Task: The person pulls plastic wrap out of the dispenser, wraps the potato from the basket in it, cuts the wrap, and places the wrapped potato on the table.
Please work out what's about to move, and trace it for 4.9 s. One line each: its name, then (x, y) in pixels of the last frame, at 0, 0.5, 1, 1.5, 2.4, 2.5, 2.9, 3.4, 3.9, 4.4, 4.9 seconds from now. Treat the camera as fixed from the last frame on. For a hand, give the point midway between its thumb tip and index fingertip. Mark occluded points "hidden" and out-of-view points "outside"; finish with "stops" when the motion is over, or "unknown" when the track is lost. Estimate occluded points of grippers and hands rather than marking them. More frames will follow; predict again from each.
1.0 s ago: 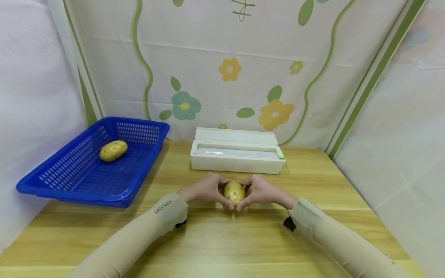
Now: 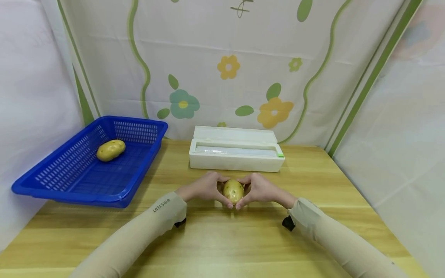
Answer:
yellow potato: (234, 192) (234, 192) (234, 192) (234, 192) (276, 186) (285, 187) (295, 175) stops
left hand: (234, 196) (233, 195) (233, 195) (234, 196) (226, 183) (226, 182) (224, 182) (218, 175) (202, 152) (202, 152) (201, 148)
right hand: (234, 198) (234, 198) (235, 196) (235, 194) (276, 187) (286, 186) (298, 174) (295, 163) (275, 155) stops

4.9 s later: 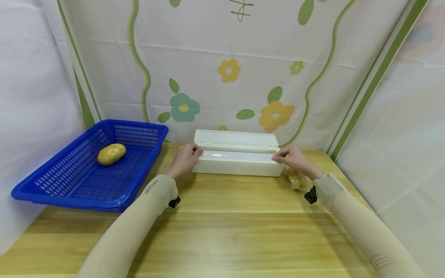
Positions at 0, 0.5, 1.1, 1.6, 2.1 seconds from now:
clear plastic wrap sheet: (238, 156) (238, 153) (239, 148) (240, 141) (241, 132)
left hand: (201, 151) (201, 147) (198, 135) (196, 122) (197, 106)
right hand: (275, 160) (274, 153) (279, 141) (284, 126) (290, 112)

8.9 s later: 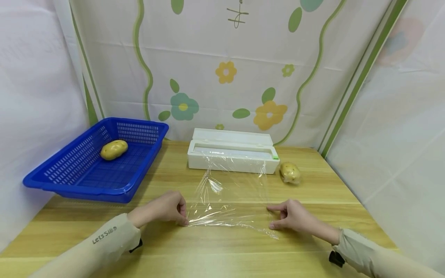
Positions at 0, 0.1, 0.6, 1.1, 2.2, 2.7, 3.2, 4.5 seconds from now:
yellow potato: (114, 150) (114, 150) (114, 150) (114, 150) (114, 150) (116, 149) (120, 153) (131, 144)
left hand: (183, 224) (183, 224) (182, 217) (191, 170) (124, 124) (119, 142) (123, 149) (133, 141)

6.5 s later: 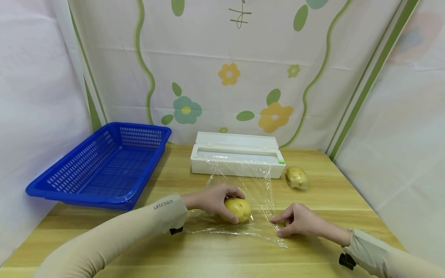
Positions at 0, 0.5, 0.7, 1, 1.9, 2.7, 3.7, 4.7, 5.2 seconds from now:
yellow potato: (236, 210) (237, 213) (236, 213) (236, 213) (236, 213) (236, 210) (235, 203) (230, 191) (233, 186)
clear plastic wrap sheet: (242, 196) (242, 196) (242, 196) (242, 196) (239, 195) (239, 191) (238, 186) (235, 179) (235, 176)
left hand: (241, 213) (242, 214) (232, 212) (214, 228) (210, 223) (216, 212) (234, 204) (228, 182) (228, 192)
right hand: (275, 231) (276, 230) (279, 220) (270, 224) (263, 236) (258, 207) (253, 205) (237, 193) (235, 189)

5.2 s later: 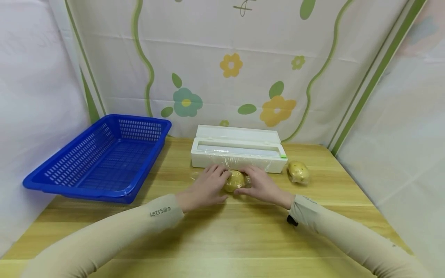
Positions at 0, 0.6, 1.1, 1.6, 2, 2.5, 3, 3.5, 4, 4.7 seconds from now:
yellow potato: (234, 181) (233, 178) (233, 173) (233, 169) (234, 169) (234, 167) (233, 173) (233, 174) (234, 175) (238, 179)
clear plastic wrap sheet: (237, 172) (238, 172) (237, 170) (236, 167) (236, 167) (236, 166) (236, 169) (236, 171) (243, 173) (250, 176)
left hand: (229, 187) (229, 179) (230, 173) (227, 171) (229, 171) (230, 170) (226, 171) (224, 178) (232, 172) (264, 160)
right hand: (236, 184) (239, 182) (239, 177) (238, 170) (239, 173) (239, 171) (244, 175) (246, 177) (274, 160) (286, 161)

